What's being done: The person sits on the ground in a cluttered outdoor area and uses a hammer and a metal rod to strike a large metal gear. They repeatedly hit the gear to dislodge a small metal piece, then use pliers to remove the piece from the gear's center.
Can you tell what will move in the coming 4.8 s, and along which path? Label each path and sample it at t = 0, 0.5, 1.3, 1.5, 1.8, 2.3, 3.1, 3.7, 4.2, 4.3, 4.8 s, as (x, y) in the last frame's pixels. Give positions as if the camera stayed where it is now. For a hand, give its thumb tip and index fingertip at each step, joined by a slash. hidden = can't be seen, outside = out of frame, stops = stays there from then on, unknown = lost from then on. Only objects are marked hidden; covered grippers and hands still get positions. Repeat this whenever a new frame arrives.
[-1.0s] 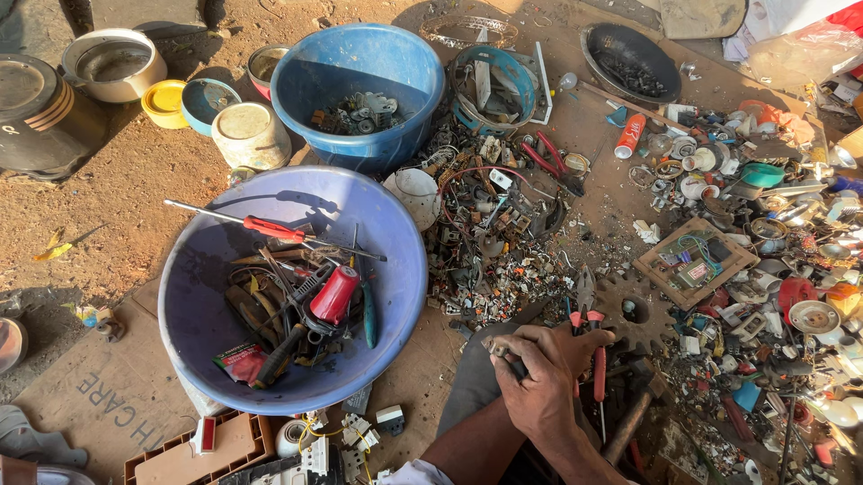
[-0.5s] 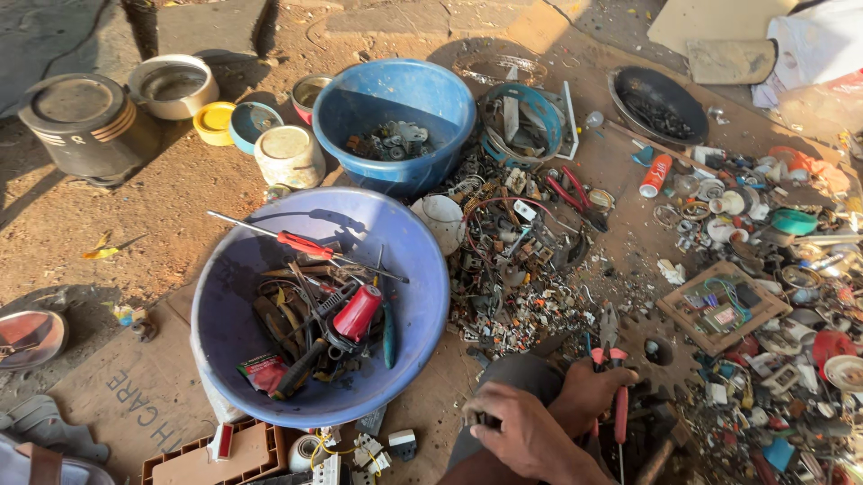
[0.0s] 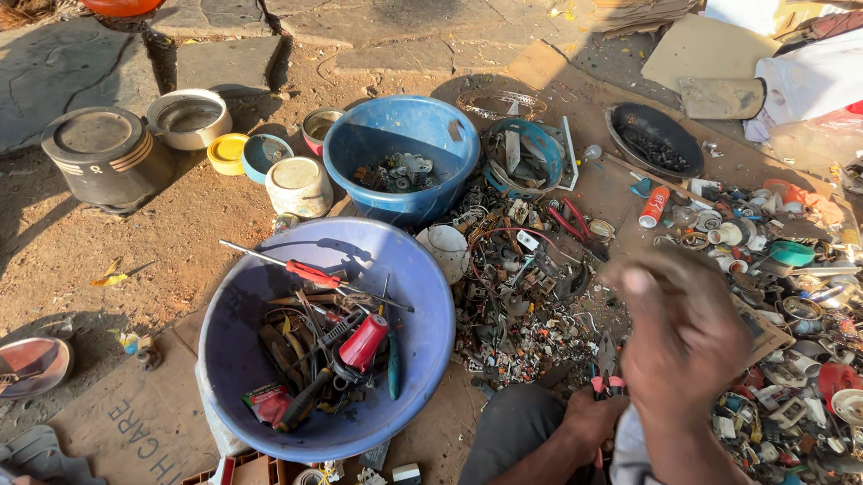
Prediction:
red-handled pliers: (608, 381) (620, 392) (625, 417) (628, 420) (644, 439) (635, 444) stops
metal hammer: (659, 482) (659, 482) (659, 482) (659, 482) (659, 482) (659, 482) (655, 482) (698, 477) (681, 421) (682, 419) (705, 431)
small off-white rectangular switch: hidden hidden (812, 390) (812, 390) (806, 397) (749, 439) (645, 381) (653, 393) (652, 388) stops
left hand: (634, 401)/(631, 401) (645, 412)/(634, 399) (638, 417)/(621, 418) (639, 422)/(630, 426) (648, 440)/(638, 445) (636, 446)/(623, 438) (640, 398)/(629, 374) stops
right hand: (622, 293)/(629, 279) outside (787, 419)/(806, 411) (786, 402)/(803, 398) (796, 405)/(807, 401) (756, 468)/(778, 447) (680, 471)/(696, 469) (697, 478)/(697, 484) (690, 439)/(697, 426) (691, 441)/(698, 426) (706, 443)/(717, 424)

